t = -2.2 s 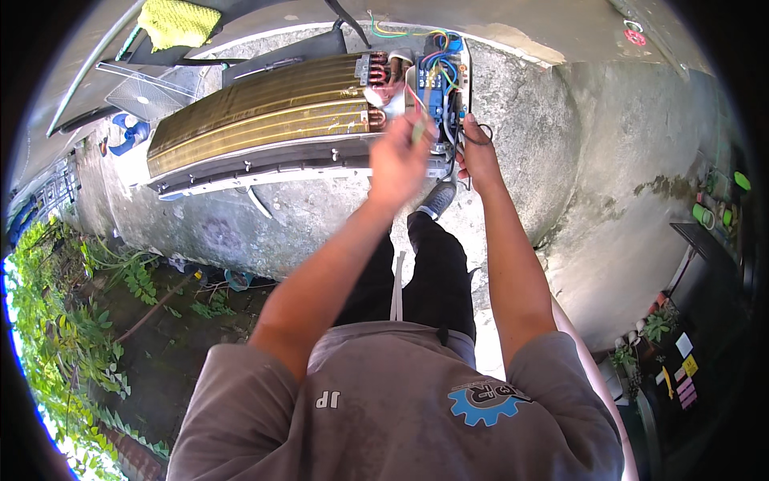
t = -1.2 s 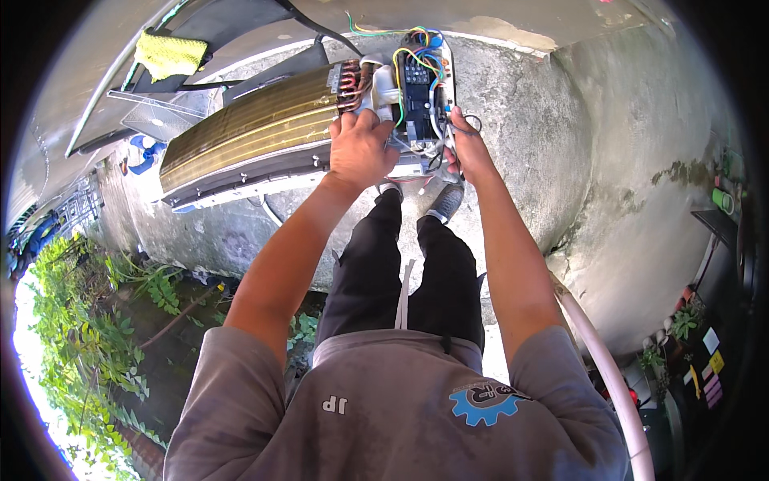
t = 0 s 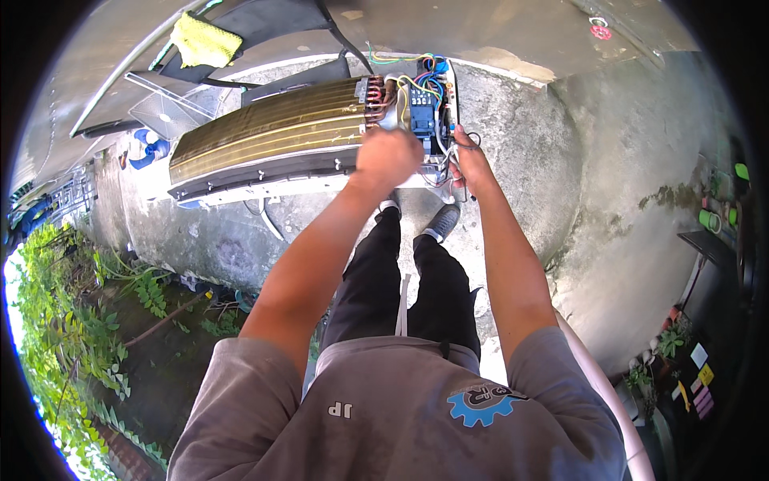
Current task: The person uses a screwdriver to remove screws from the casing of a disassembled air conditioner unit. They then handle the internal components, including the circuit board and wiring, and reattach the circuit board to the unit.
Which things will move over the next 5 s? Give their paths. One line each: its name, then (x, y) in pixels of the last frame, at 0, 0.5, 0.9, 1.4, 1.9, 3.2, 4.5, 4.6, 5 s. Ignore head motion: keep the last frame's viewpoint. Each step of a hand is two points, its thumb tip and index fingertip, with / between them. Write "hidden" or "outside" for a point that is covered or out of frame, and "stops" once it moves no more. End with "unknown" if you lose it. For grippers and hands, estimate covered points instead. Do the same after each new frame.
screwdriver with dark handle: hidden hidden (279, 85) (279, 85) (279, 85) hidden (288, 90) (292, 72) (302, 56)
left hand: (419, 148)/(405, 142) (375, 91)/(380, 100) (389, 118)/(383, 110) (410, 107)/(415, 100) (408, 111)/(416, 101) (341, 335)/(340, 333) (264, 283)/(269, 282) (259, 277)/(263, 276) (229, 254)/(235, 257)
right hand: (457, 124)/(446, 152) (457, 130)/(445, 154) (457, 142)/(448, 157) (459, 153)/(450, 163) (470, 156)/(458, 164) (537, 115)/(537, 104) (316, 86)/(320, 81) (317, 77)/(322, 72) (349, 67)/(355, 59)

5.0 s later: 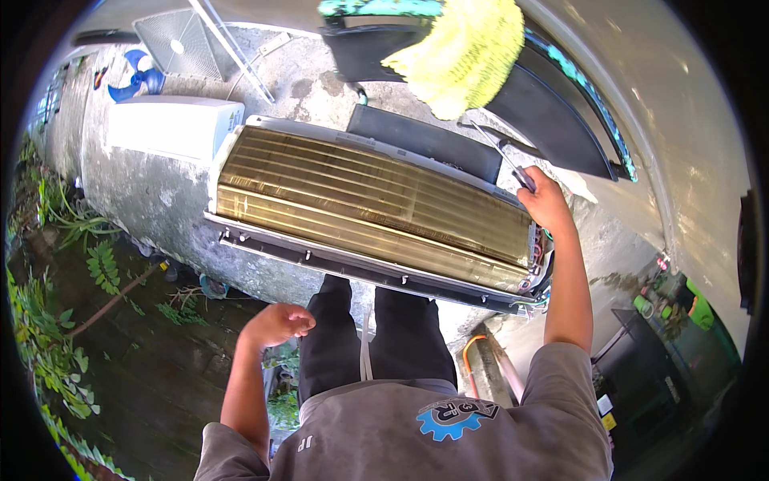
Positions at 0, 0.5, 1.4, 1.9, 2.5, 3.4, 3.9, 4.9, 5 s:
screwdriver with dark handle: (505, 158) (597, 233) (580, 231) (584, 233) (589, 286) (504, 438) (549, 419) (627, 265) (626, 256)
small metal screw: hidden hidden hidden hidden hidden (458, 388) (508, 385) (581, 237) (579, 226)
left hand: (302, 322)/(304, 322) (406, 138)/(401, 133) (439, 161)/(433, 158) (451, 162)/(444, 158) (454, 145)/(447, 141) (455, 390)/(460, 380) (506, 386)/(508, 379) (566, 255)/(568, 231) (557, 254)/(557, 230)
right hand: (524, 191)/(526, 179) (580, 237)/(572, 241) (562, 236)/(567, 243) (566, 241)/(558, 240) (576, 295)/(576, 295) (503, 417)/(506, 404) (544, 401)/(545, 388) (625, 258)/(627, 252) (625, 250)/(627, 245)

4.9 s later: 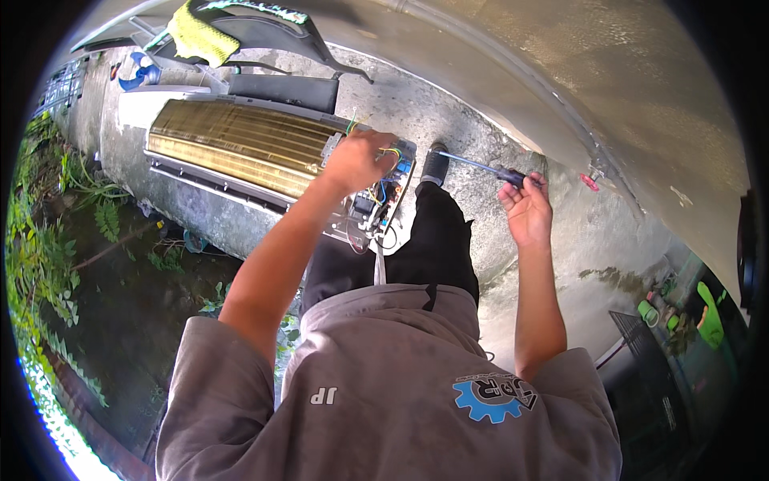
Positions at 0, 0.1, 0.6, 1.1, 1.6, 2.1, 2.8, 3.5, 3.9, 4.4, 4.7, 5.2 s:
screwdriver with dark handle: (490, 170) (492, 161) (454, 152) (451, 151) (477, 155) (502, 181) hidden hidden (423, 185) (437, 185) (447, 191) (439, 179)
small metal screw: (437, 152) (437, 140) (431, 139) (425, 137) (419, 135) hidden hidden hidden hidden hidden hidden hidden
left hand: (391, 164)/(394, 138) (392, 168)/(397, 144) (392, 178)/(398, 151) (390, 180)/(397, 153) (400, 136)/(397, 128) (370, 144)/(375, 142) (349, 237)/(354, 221) (341, 220)/(348, 212) (341, 222)/(349, 213) (343, 231)/(350, 218) (344, 238)/(352, 229) (343, 244)/(355, 231)
right hand: (526, 181)/(531, 174) (528, 173)/(533, 167) (479, 158)/(493, 151) (474, 157)/(489, 149) (506, 166)/(518, 162) (527, 172)/(534, 160) (404, 161)/(410, 135) (399, 159)/(400, 145) (402, 161)/(401, 147) (411, 151)/(408, 142) (421, 140)/(423, 144) (415, 146)/(418, 151)

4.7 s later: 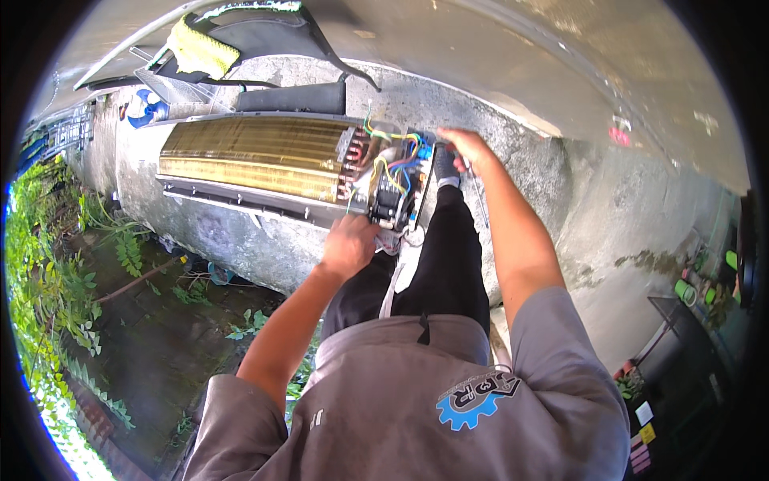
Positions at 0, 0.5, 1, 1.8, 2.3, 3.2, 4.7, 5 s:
screwdriver with dark handle: (473, 180) (464, 169) (511, 143) (508, 130) (474, 108) (427, 133) stops
circuit board box with wiring: (400, 184) (407, 188) (406, 167) (406, 167) (407, 191) (412, 195) (414, 192) (411, 185)
small metal screw: hidden hidden (434, 172) (434, 140) hidden hidden hidden hidden
left hand: (371, 243)/(378, 231) (370, 247)/(381, 231) (421, 178)/(424, 172) (435, 145)/(433, 137) (413, 129)/(427, 124) (406, 137)/(424, 136) (432, 139)/(441, 120) (345, 163)/(343, 148)
right hand: (438, 130)/(441, 136) (433, 138)/(437, 144) (575, 108)/(574, 113) (545, 120)/(552, 112) (477, 112)/(482, 98) (445, 149)/(434, 138) (426, 145)/(438, 121) (432, 130)/(446, 116)

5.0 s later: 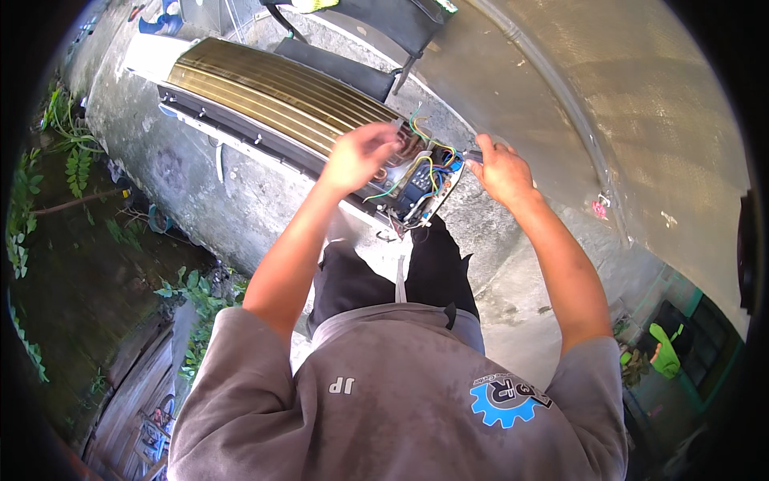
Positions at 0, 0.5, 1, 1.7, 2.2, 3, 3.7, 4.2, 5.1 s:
screwdriver with dark handle: (469, 155) (463, 156) (465, 165) (474, 172) (472, 171) (471, 167) (529, 141) (437, 124) (461, 144)
green-yellow ground wires: (427, 138) (427, 138) (427, 138) (427, 138) (427, 138) (427, 138) (427, 138) (423, 144) (418, 151)
left hand: (395, 148)/(394, 135) (309, 160)/(306, 153) (331, 72)/(334, 71) (322, 77)/(320, 79) (315, 81)/(315, 85) (324, 84)/(325, 83) (352, 77)/(345, 75) (408, 128)/(406, 110) (375, 170)/(381, 169)
right hand: (473, 153)/(485, 146) (464, 156)/(475, 150) (476, 188)/(476, 166) (481, 188)/(485, 172) (475, 182)/(483, 171) (474, 173)/(474, 166) (509, 128)/(512, 121) (419, 126)/(413, 122) (427, 120)/(429, 126)

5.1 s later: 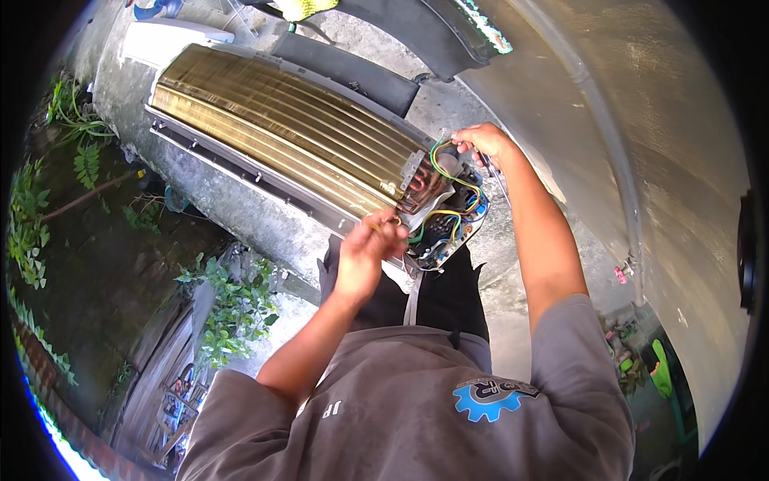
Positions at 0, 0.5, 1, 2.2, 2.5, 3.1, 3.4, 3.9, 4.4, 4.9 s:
screwdriver with dark handle: (490, 168) (495, 163) (493, 159) (499, 175) (489, 157) (485, 164) (487, 161) (479, 165) (462, 178) (437, 152)
green-yellow ground wires: (442, 166) (442, 169) (446, 178) (449, 177) (449, 175) (447, 191) (448, 178) (457, 190) (437, 199) (426, 186)
left hand: (386, 222)/(394, 216) (447, 141)/(435, 150) (456, 150)/(450, 149) (460, 159)/(460, 169) (450, 164)/(453, 173) (451, 173)/(455, 180) (443, 169)/(442, 179) (445, 178)/(437, 181) (426, 206)/(423, 190) (388, 190)/(383, 179)
right hand: (455, 137)/(456, 141) (458, 128)/(455, 128) (459, 138)/(459, 138) (463, 154)/(461, 150) (465, 156)/(460, 150) (457, 164)/(453, 160) (457, 159)/(454, 155) (452, 169)/(449, 165) (439, 184)/(437, 179) (420, 164)/(418, 160)

